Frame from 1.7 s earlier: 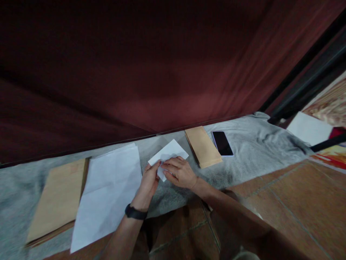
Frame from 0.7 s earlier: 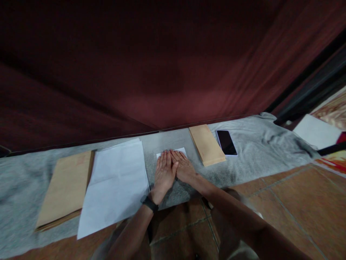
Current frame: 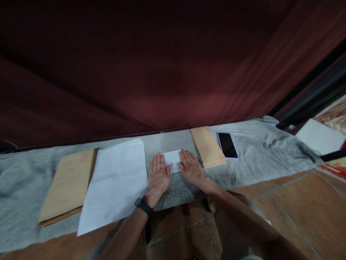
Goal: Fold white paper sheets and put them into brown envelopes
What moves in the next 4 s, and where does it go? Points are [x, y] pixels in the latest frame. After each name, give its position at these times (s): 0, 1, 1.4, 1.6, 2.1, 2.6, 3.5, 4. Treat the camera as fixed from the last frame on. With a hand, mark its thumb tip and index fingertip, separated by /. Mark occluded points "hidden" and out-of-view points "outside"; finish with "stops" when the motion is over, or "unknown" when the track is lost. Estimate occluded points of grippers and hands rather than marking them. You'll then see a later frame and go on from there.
left hand: [168, 167]/[162, 156] [172, 171]/[172, 159] [168, 170]/[164, 158] [167, 171]/[162, 159] [175, 169]/[174, 156] [177, 166]/[174, 154] [175, 167]/[175, 155] [169, 165]/[167, 154]
right hand: [180, 164]/[180, 153] [176, 167]/[172, 157] [179, 165]/[178, 154] [182, 165]/[182, 153] [183, 164]/[184, 153] [182, 163]/[182, 152] [176, 164]/[175, 154] [178, 163]/[180, 152]

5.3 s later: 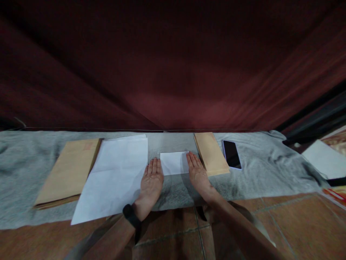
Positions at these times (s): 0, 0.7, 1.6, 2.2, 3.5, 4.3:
left hand: [157, 174]/[159, 161] [173, 184]/[174, 169] [172, 168]/[174, 157] [173, 168]/[170, 157] [165, 161]/[160, 151] [167, 153]/[168, 150]
right hand: [193, 169]/[187, 154] [178, 182]/[179, 167] [176, 165]/[176, 156] [181, 163]/[183, 152] [182, 162]/[184, 152] [180, 161]/[180, 163]

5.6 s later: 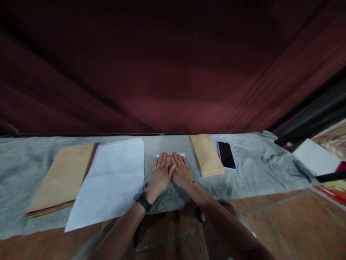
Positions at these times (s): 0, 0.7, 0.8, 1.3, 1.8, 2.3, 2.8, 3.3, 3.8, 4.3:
folded white paper sheet: [170, 162] [170, 164] [170, 164] [171, 164] [169, 147] [171, 163] [170, 162] [169, 164] stops
left hand: [173, 165]/[168, 156] [166, 166]/[158, 156] [165, 166]/[157, 156] [163, 165]/[158, 155] [147, 153]/[148, 143] [168, 167]/[167, 157] [167, 170]/[170, 158] [165, 169]/[161, 158] [161, 171]/[156, 161] [155, 168]/[150, 157]
right hand: [173, 167]/[171, 157] [176, 166]/[180, 155] [177, 166]/[181, 155] [178, 161]/[176, 152] [181, 154]/[176, 155] [182, 171]/[174, 170] [168, 166]/[169, 157] [174, 166]/[175, 156] [179, 166]/[181, 156] [179, 166]/[182, 156]

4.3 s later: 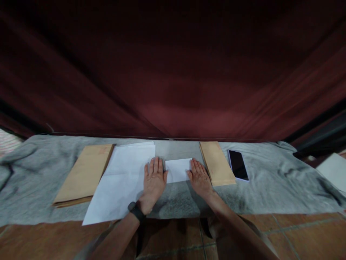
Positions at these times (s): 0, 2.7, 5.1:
brown envelope: [84, 173] [130, 155] [173, 183]
left hand: [165, 171]/[161, 161] [135, 165]/[131, 165] [176, 198]/[180, 168]
right hand: [189, 172]/[191, 161] [185, 212]/[182, 218] [190, 182]/[189, 177]

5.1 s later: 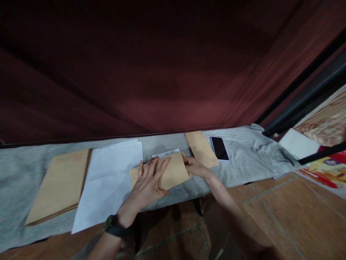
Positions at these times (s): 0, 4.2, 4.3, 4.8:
brown envelope: [161, 174] [159, 172] [157, 172] [141, 170]
left hand: [166, 188]/[166, 159] [156, 181]/[166, 160] [152, 180]/[163, 159] [138, 179]/[138, 155]
right hand: [177, 170]/[176, 166] [180, 162]/[178, 161] [179, 165]/[176, 162] [180, 159]/[183, 154]

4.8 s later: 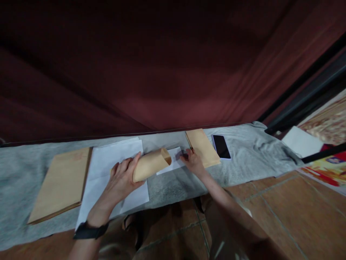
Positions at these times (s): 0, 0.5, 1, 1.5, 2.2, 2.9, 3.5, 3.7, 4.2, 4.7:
folded white paper sheet: [171, 161] [171, 160] [190, 143] [192, 145] [192, 149] [191, 149] [192, 152] [194, 151] [195, 151] [202, 149]
brown envelope: [142, 168] [136, 167] [138, 166] [139, 165] [140, 163] [154, 163] [155, 163] [156, 162] [156, 162] [166, 144]
left hand: [140, 178]/[138, 154] [134, 177]/[131, 154] [137, 175]/[134, 153] [139, 174]/[136, 152] [141, 172]/[136, 150] [154, 175]/[151, 151] [156, 174]/[154, 151] [156, 173]/[155, 151] [156, 173]/[156, 151] [162, 159]/[157, 155]
right hand: [181, 157]/[184, 152] [178, 160]/[181, 158] [191, 147]/[191, 146] [190, 148]/[190, 149] [187, 152]/[189, 153] [178, 157]/[177, 160] [173, 160]/[174, 159] [175, 159]/[178, 152] [176, 159]/[176, 158] [179, 156]/[179, 155]

